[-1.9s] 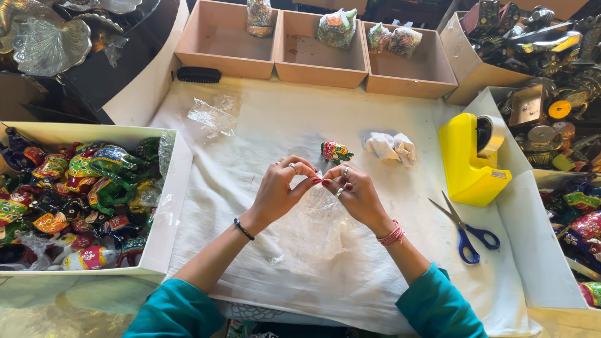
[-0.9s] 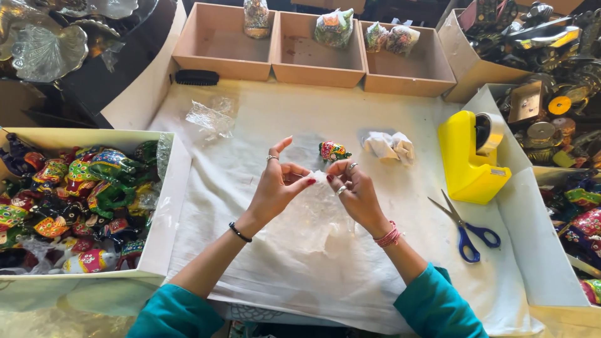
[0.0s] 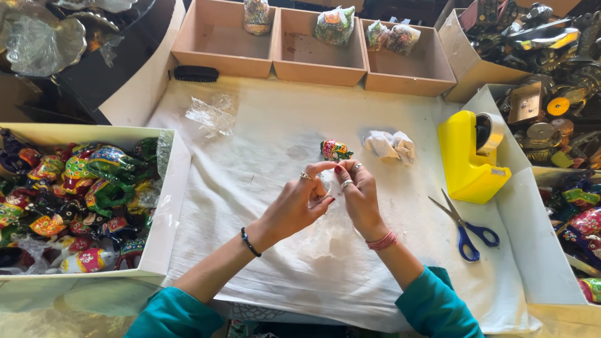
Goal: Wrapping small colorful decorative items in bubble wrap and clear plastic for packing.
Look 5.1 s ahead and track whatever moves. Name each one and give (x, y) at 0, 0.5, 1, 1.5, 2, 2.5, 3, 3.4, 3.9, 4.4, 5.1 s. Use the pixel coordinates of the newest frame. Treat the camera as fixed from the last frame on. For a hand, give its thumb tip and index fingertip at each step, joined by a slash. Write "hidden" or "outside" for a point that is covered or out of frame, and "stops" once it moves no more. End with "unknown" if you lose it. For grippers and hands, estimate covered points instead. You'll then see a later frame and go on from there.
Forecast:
large clear plastic sheet: (324, 218) (329, 218) (335, 214) (328, 199) (329, 195) (323, 216) (324, 204) (318, 201) (300, 204) (320, 205) (312, 198)
left hand: (329, 199)/(327, 161) (322, 190)/(315, 153) (340, 209)/(336, 185) (313, 179)/(308, 154) (305, 170)/(295, 150) (318, 183)/(313, 156) (315, 176)/(302, 140) (298, 162)/(287, 144) (277, 157)/(267, 145) (323, 213)/(309, 159) (316, 199)/(300, 149)
right hand: (338, 168)/(336, 169) (332, 181)/(329, 172) (350, 162)/(350, 160) (355, 164)/(347, 154) (361, 156)/(357, 161) (346, 168)/(339, 176) (338, 173)/(335, 175) (356, 158)/(347, 164) (328, 206)/(328, 202) (345, 199)/(358, 189) (337, 202)/(341, 169)

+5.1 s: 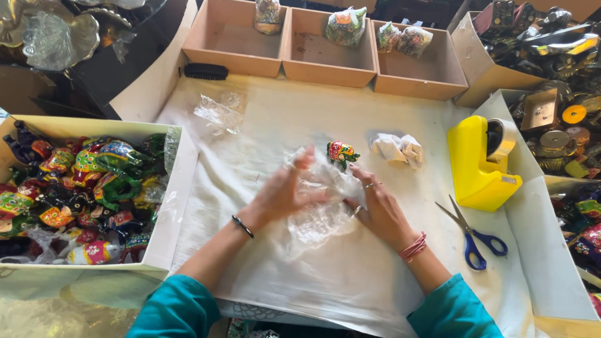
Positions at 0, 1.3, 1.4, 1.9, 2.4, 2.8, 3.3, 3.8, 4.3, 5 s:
large clear plastic sheet: (319, 199) (319, 191) (319, 191) (319, 191) (319, 191) (319, 191) (319, 191) (330, 191) (328, 187) (331, 191)
small crumpled clear plastic piece: (220, 114) (214, 105) (211, 104) (212, 110) (216, 111) (223, 111) stops
small colorful painted elephant figurine: (342, 154) (342, 154) (342, 154) (342, 154) (342, 154) (342, 154) (342, 154) (342, 153) (354, 171) (354, 180)
left hand: (323, 201)/(309, 149) (242, 131)/(233, 113) (243, 130)/(233, 115) (244, 128)/(235, 129) (232, 124)/(231, 122) (227, 121)/(220, 110) (299, 144)/(296, 140) (360, 235)/(370, 193) (357, 233)/(343, 180) (368, 239)/(363, 229)
right hand: (345, 204)/(350, 171) (348, 198)/(349, 175) (349, 196)/(352, 172) (348, 196)/(350, 170) (348, 196)/(349, 174) (350, 197)/(348, 180) (351, 192)/(358, 168) (346, 158)/(359, 134) (356, 174)/(357, 158) (359, 181)/(353, 173)

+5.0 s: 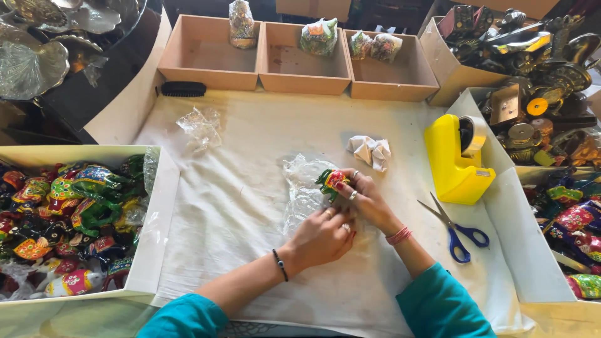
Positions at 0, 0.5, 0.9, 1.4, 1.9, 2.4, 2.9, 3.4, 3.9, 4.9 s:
large clear plastic sheet: (313, 195) (320, 191) (324, 190) (319, 190) (319, 186) (318, 183) (325, 185) (329, 188) (329, 187) (335, 194)
small colorful painted elephant figurine: (333, 183) (332, 184) (327, 190) (328, 193) (324, 196) (327, 194) (327, 197) (329, 199) (328, 200) (373, 162)
left hand: (352, 239)/(347, 230) (300, 227)/(312, 216) (300, 238)/(304, 223) (305, 200)/(311, 196) (305, 182)/(302, 180) (317, 212)/(318, 181) (315, 192)/(310, 191) (314, 192)/(313, 192) (313, 188)/(311, 191) (314, 252)/(315, 193)
right hand: (338, 184)/(333, 176) (337, 189)/(331, 177) (325, 202)/(326, 180) (327, 202)/(326, 182) (314, 231)/(325, 183) (350, 188)/(349, 181) (360, 174)/(352, 176) (357, 172)/(355, 182) (358, 175)/(350, 173) (368, 171)/(375, 153)

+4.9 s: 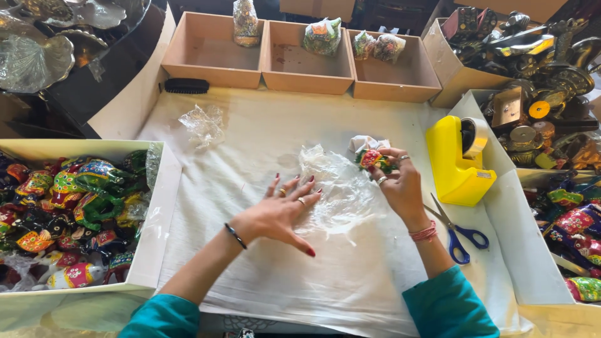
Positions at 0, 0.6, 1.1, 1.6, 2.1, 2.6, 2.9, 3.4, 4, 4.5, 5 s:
large clear plastic sheet: (336, 192) (327, 194) (324, 194) (330, 198) (318, 199) (317, 183) (324, 181) (311, 159) (304, 162) stops
blue-handled scissors: (451, 227) (451, 227) (453, 229) (457, 235) (424, 198) (352, 171) (357, 169) (364, 167) (358, 221) (347, 214) (346, 216)
left hand: (314, 251)/(316, 192) (356, 224)/(338, 166) (342, 218)/(352, 203) (347, 244)/(345, 183) (358, 248)/(349, 196) (341, 231)/(331, 174) (318, 201)/(308, 173) (336, 208)/(331, 180) (305, 195)/(307, 193) (309, 198)/(308, 194) (312, 198)/(308, 194)
right hand: (370, 171)/(377, 153) (370, 178)/(392, 152) (456, 245)/(474, 235) (461, 260)/(485, 245) (441, 215)/(411, 190) (359, 189)/(340, 186) (362, 189)/(345, 186) (367, 189)/(350, 190) (375, 226)/(379, 242) (361, 217)/(369, 234) (358, 226)/(366, 235)

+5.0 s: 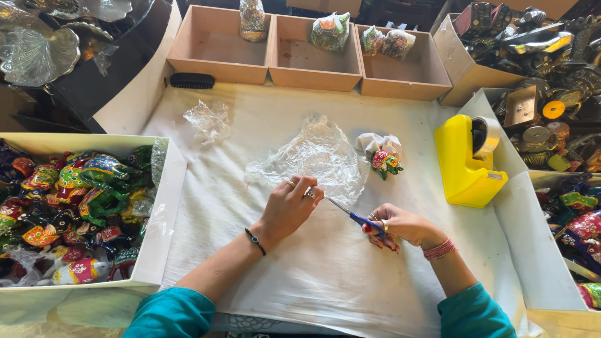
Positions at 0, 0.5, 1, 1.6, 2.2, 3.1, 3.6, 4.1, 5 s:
large clear plastic sheet: (315, 162) (314, 164) (312, 166) (302, 159) (300, 158) (301, 165) (295, 156) (318, 202) (323, 182)
blue-handled scissors: (353, 216) (356, 215) (359, 213) (350, 219) (349, 217) (353, 211) (372, 181) (358, 180) (369, 172)
left hand: (320, 196)/(315, 193) (322, 198)/(317, 198) (328, 199)/(316, 204) (327, 209)/(320, 190) (309, 173)/(314, 153) (290, 160)/(300, 154) (300, 181)/(305, 173) (325, 200)/(340, 203) (322, 187)/(316, 184)
right hand: (366, 226)/(373, 235) (375, 228)/(380, 235) (374, 225)/(369, 238) (369, 230)/(380, 234) (365, 235)/(383, 234) (367, 222)/(377, 232) (377, 206)/(370, 210) (355, 207)/(355, 203) (365, 191)/(362, 192)

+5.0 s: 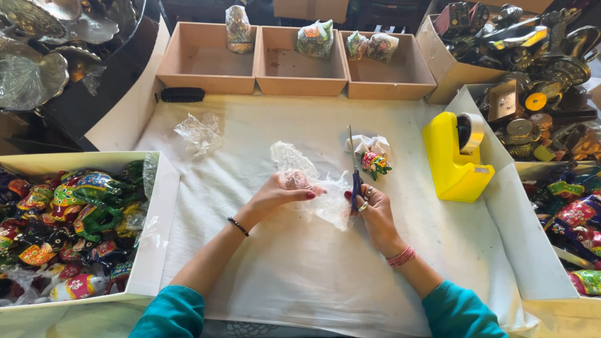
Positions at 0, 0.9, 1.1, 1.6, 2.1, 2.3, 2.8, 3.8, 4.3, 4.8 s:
large clear plastic sheet: (312, 188) (303, 192) (307, 195) (297, 189) (302, 191) (303, 193) (302, 194) (308, 197) (317, 208) (318, 209)
blue-handled scissors: (356, 175) (361, 215) (356, 217) (361, 213) (350, 211) (348, 214) (347, 215) (343, 214) (338, 217) (338, 218)
left hand: (310, 193)/(304, 189) (306, 200)/(299, 191) (308, 204)/(306, 187) (299, 189)/(299, 171) (303, 191)/(301, 172) (304, 195)/(302, 170) (304, 196)/(300, 157) (306, 196)/(295, 156) (320, 215)/(307, 161) (318, 214)/(309, 163)
right hand: (353, 194)/(351, 195) (379, 239)/(382, 226) (374, 239)/(378, 232) (377, 234)/(376, 230) (363, 236)/(367, 226) (363, 235)/(370, 229) (360, 234)/(364, 230) (353, 232)/(363, 231) (350, 242)/(358, 227) (352, 240)/(359, 233)

